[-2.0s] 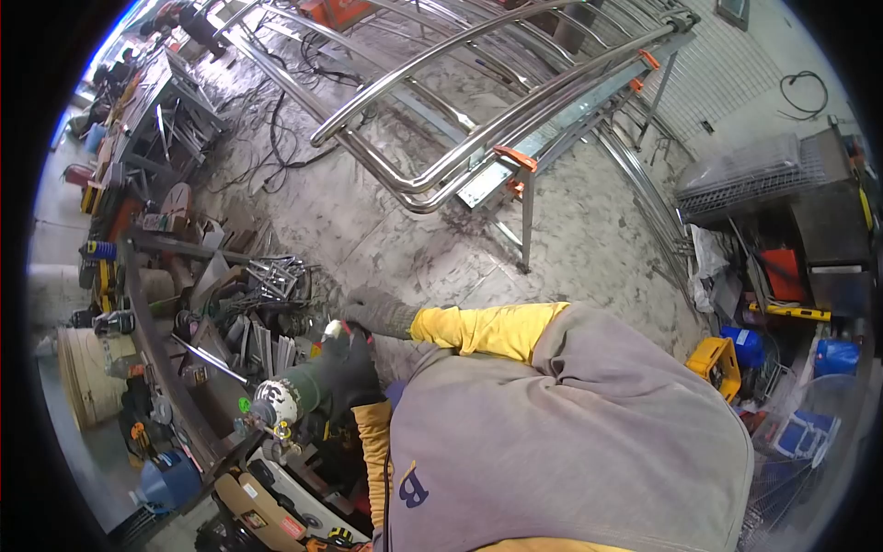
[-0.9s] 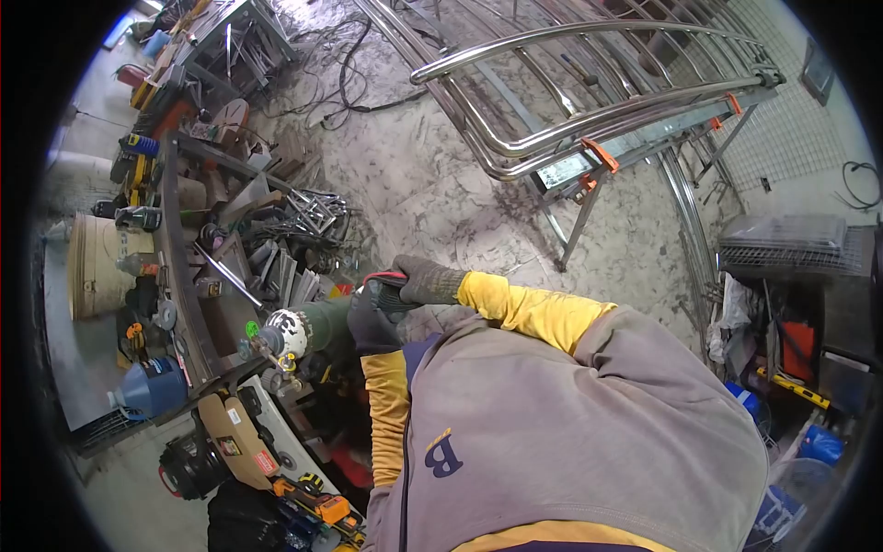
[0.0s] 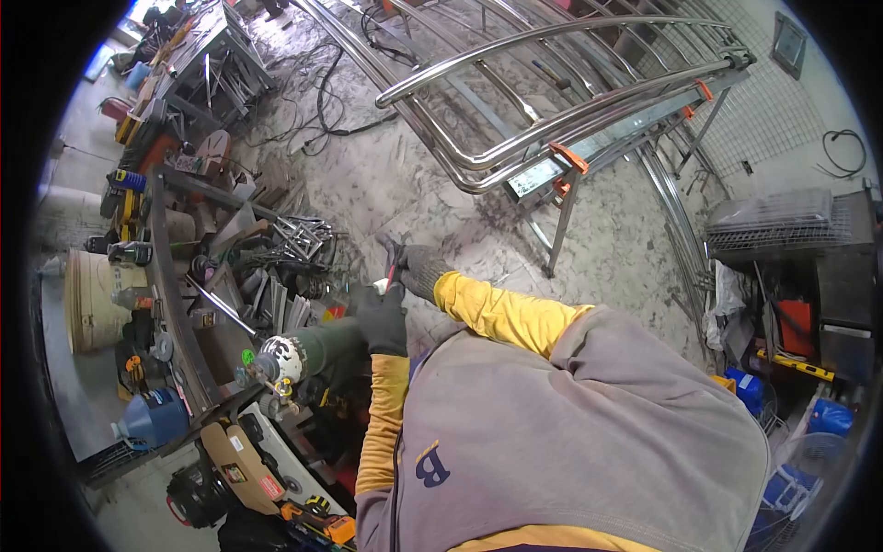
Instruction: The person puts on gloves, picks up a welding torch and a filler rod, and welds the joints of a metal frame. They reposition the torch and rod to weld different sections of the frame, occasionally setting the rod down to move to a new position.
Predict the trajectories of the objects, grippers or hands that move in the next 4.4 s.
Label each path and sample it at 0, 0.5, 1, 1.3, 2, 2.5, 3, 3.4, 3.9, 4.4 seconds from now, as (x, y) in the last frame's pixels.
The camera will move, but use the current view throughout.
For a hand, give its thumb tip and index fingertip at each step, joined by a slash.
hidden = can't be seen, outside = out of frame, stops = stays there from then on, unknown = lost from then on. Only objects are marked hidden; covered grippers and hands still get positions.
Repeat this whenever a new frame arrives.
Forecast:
small pale yellowish block: (381, 286) (379, 277) (386, 278) hidden hidden hidden hidden hidden hidden (264, 493)
left hand: (394, 285)/(392, 282) (399, 277)/(394, 275) (400, 282)/(386, 280) (403, 289)/(393, 290) (422, 292)/(413, 298) (388, 267)/(379, 268) (391, 277)/(385, 282) (419, 290)/(412, 294) (411, 314)/(410, 311) (269, 491)/(270, 488)
right hand: (400, 270)/(396, 262) (388, 233)/(375, 242) (367, 221)/(354, 229) (371, 227)/(360, 221) (378, 240)/(362, 258) (347, 183)/(313, 190) (358, 172)/(306, 176) (377, 164)/(332, 170) (336, 216)/(305, 243) (394, 262)/(397, 274)

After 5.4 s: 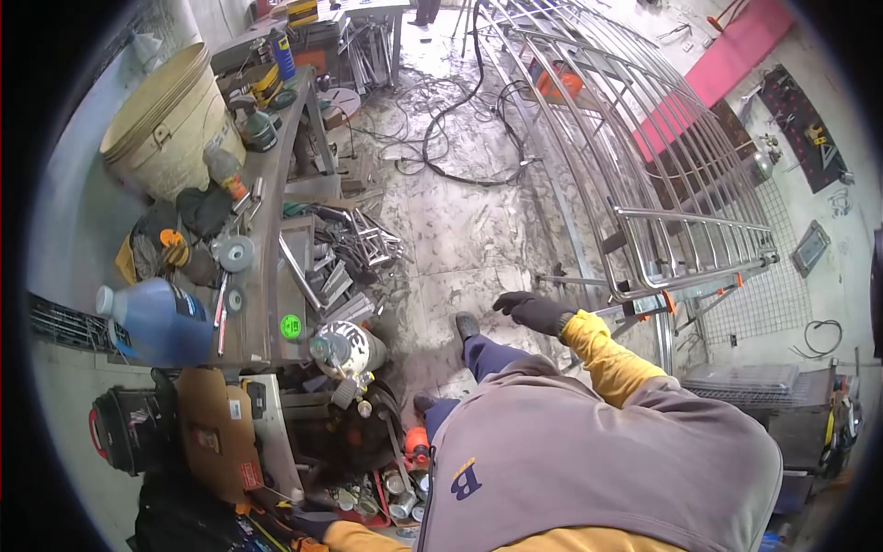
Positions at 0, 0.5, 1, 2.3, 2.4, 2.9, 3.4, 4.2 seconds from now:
thin metal filler rod: hidden hidden (505, 51) outside outside (386, 1) outside hidden
small pale yellowish block: (297, 497) (318, 371) (362, 235) (441, 8) (425, 0) (401, 1) outside outside
left hand: (309, 482)/(314, 472) (364, 352)/(369, 344) (367, 233)/(366, 238) (441, 8)/(445, 12) outside/(428, 3) outside outside outside
right hand: (511, 314)/(497, 311) (398, 271)/(382, 284) (440, 51)/(429, 43) (443, 9)/(445, 12) outside outside outside/(520, 4) outside

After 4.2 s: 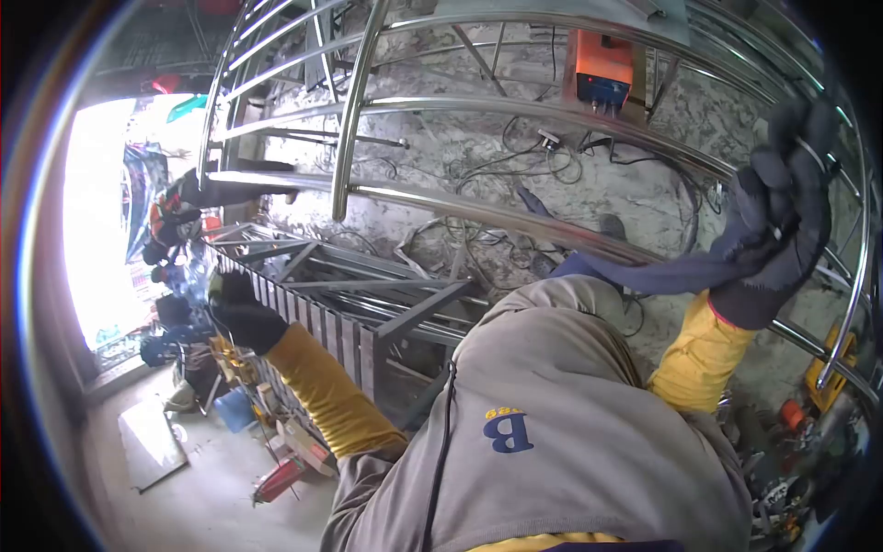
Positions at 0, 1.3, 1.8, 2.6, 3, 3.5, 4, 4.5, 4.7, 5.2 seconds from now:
black TIG welding torch: (789, 159) outside outside (481, 31) (476, 22) outside (463, 8) (456, 20) stops
thin metal filler rod: hidden (342, 191) (382, 201) (333, 255) (361, 242) (367, 244) (377, 194) (386, 190) (408, 188) (437, 167)
small pale yellowish block: (215, 282) (315, 94) (366, 76) (322, 156) (327, 161) (324, 164) (376, 70) (383, 45) (388, 44) hidden
left hand: (212, 295)/(207, 276) (321, 105)/(317, 97) (370, 87)/(371, 69) (320, 173)/(319, 155) (333, 177)/(332, 171) (340, 177)/(337, 171) (378, 87)/(385, 63) (393, 59)/(393, 46) (395, 60)/(395, 47) (405, 50)/(400, 40)
right hand: (802, 164)/(807, 100) outside outside outside outside outside outside (452, 7)/(442, 8) (451, 9)/(442, 11) (448, 23)/(436, 16)

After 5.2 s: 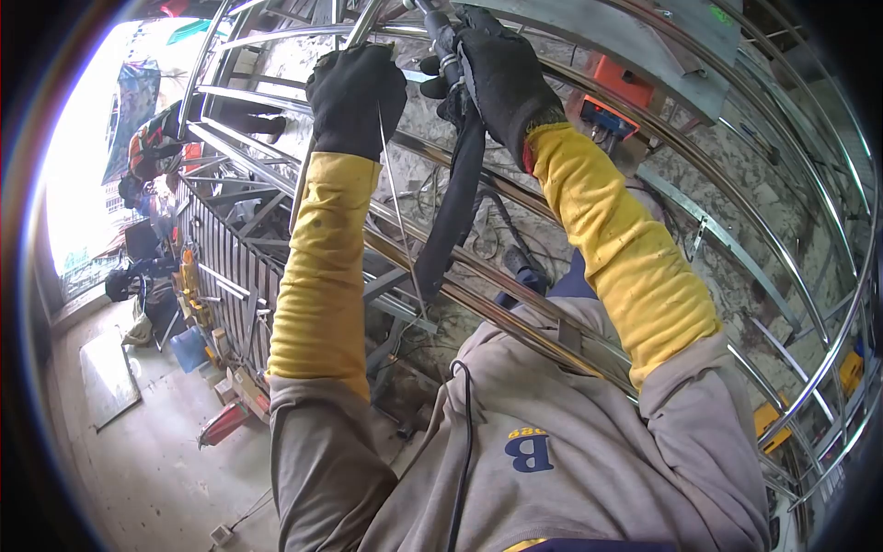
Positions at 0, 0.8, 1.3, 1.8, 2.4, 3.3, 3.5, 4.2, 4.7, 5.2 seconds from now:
left hand: (390, 67)/(388, 52) (390, 66)/(391, 54) (393, 66)/(392, 54) (390, 67)/(389, 55) (391, 77)/(391, 73) (393, 67)/(391, 52) (391, 67)/(389, 53) (393, 71)/(393, 63) (390, 67)/(386, 55) (385, 75)/(385, 73)
right hand: (441, 52)/(434, 34) (449, 38)/(445, 21) (442, 37)/(440, 20) (452, 39)/(446, 25) (446, 35)/(436, 30) (444, 32)/(449, 14) (445, 27)/(445, 6) (428, 48)/(423, 36) (429, 31)/(444, 18) (435, 59)/(421, 62)

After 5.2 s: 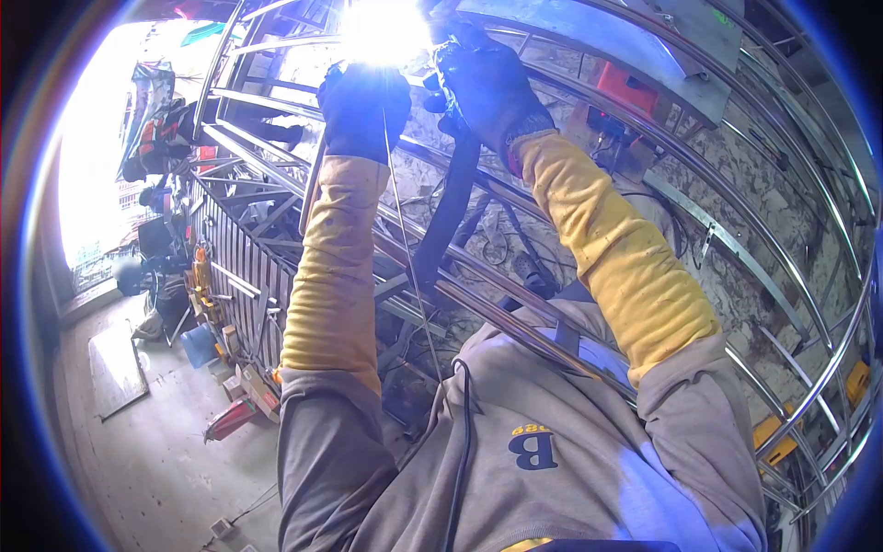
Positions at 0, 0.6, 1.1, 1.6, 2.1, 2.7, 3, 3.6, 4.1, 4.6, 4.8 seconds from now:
thin metal filler rod: (400, 218) (256, 204) stops
left hand: (391, 83)/(391, 81) (285, 112)/(287, 105) (293, 125)/(303, 109) (290, 121)/(296, 107) (297, 124)/(302, 105) (289, 123)/(310, 110) (289, 122)/(306, 108) stops
right hand: (437, 68)/(424, 71) (437, 53)/(441, 39) (440, 49)/(445, 29) (432, 55)/(440, 31) (447, 62)/(436, 44) (439, 56)/(447, 24) (446, 47)/(433, 48) (451, 43)/(446, 26) (449, 39)/(441, 24) (451, 47)/(439, 43) (452, 50)/(440, 43)

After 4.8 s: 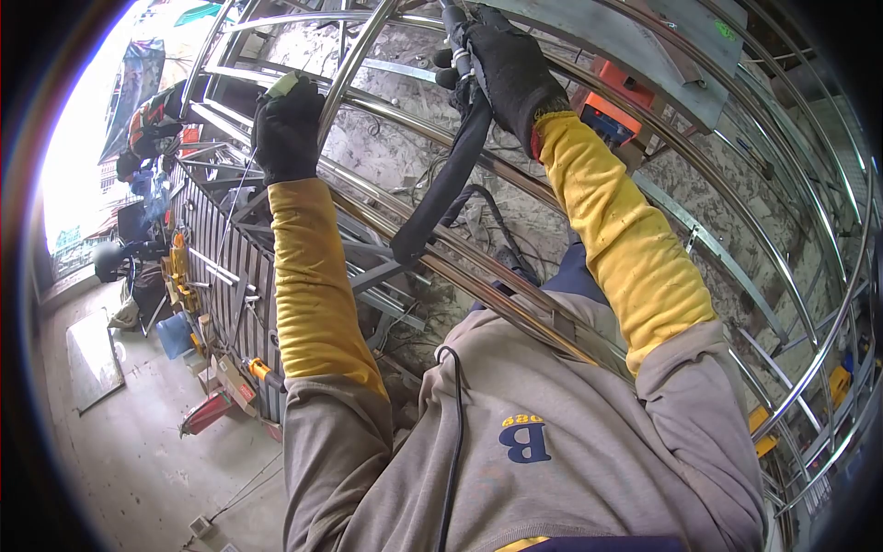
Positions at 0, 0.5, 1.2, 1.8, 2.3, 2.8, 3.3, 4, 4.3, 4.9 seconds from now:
black TIG welding torch: (459, 40) (457, 39) (456, 41) (457, 34) (456, 35) (452, 105) (432, 130) (409, 124) (397, 136) (394, 146)
thin metal filler rod: (241, 185) (241, 186) (242, 185) (242, 181) (250, 190) (319, 272) (339, 280) stops
small pale yellowish block: (283, 86) (281, 86) (281, 87) (283, 86) (278, 87) (335, 130) (350, 136) stops
left hand: (282, 96)/(298, 80) (285, 99)/(296, 82) (295, 104)/(297, 88) (277, 95)/(303, 79) (270, 100)/(287, 83) (337, 154)/(336, 136) (354, 150)/(354, 136) stops
right hand: (471, 32)/(457, 25) (465, 32)/(450, 27) (455, 24)/(453, 21) (456, 33)/(460, 14) (458, 37)/(456, 23) (464, 50)/(436, 78) (418, 91)/(402, 106) (414, 112)/(411, 105) (386, 127)/(382, 119) (390, 115)/(383, 123)

